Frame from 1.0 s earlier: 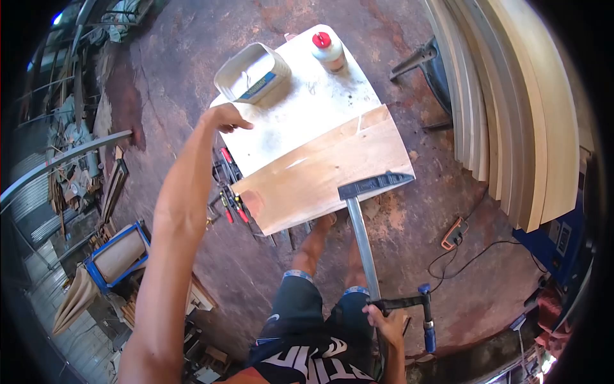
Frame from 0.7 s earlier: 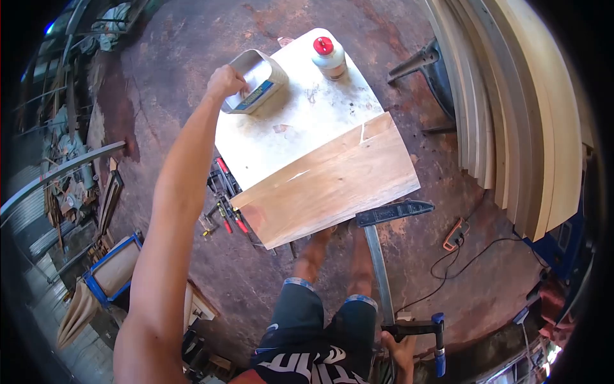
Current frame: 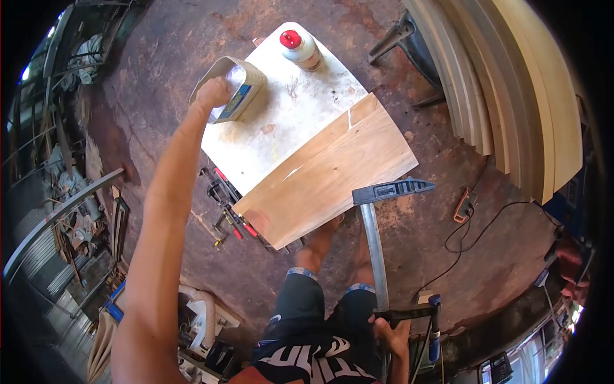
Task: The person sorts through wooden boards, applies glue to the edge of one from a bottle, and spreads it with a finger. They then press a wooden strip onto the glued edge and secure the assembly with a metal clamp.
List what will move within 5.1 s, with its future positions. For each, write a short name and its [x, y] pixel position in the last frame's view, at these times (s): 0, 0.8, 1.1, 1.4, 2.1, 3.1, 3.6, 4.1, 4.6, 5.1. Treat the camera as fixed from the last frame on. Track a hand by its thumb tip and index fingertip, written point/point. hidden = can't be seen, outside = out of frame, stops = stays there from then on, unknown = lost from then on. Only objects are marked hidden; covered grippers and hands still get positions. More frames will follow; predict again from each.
metal bar clamp with blue handle: [378, 264] [372, 253] [351, 215] [349, 199] [353, 252] [349, 187] [349, 184] [347, 182] [348, 181] [338, 173]
wooden board with glued edge strip: [328, 173] [328, 173] [328, 173] [328, 173] [328, 173] [328, 173] [328, 173] [328, 173] [329, 167] [325, 160]
left hand: [228, 90]/[225, 92] [277, 301]/[281, 299] [288, 301]/[293, 297] [339, 118]/[322, 104] [298, 122]/[284, 116] [346, 102]/[330, 104] [344, 104]/[332, 101] [347, 106]/[334, 100] [344, 104]/[331, 103] [336, 95]/[322, 95]
right hand: [378, 318]/[377, 319] [388, 298]/[387, 302] [375, 244]/[377, 250] [367, 220]/[371, 226] [374, 293]/[376, 288] [369, 226]/[370, 233] [365, 218]/[367, 227] [362, 214]/[365, 221] [364, 216]/[367, 220] [355, 205]/[359, 212]

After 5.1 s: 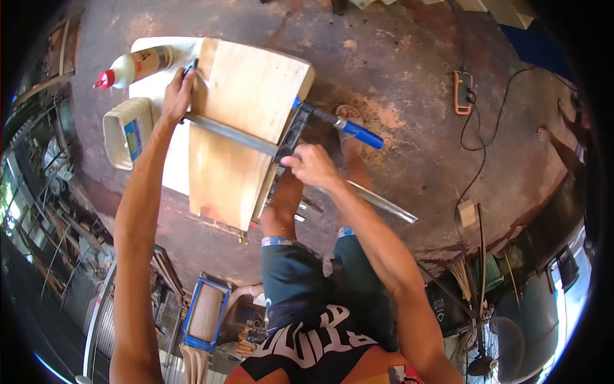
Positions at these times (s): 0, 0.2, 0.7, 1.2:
right hand: [284, 161]/[297, 164] [289, 160]/[301, 161] [288, 160]/[302, 162] [303, 140]/[313, 134]

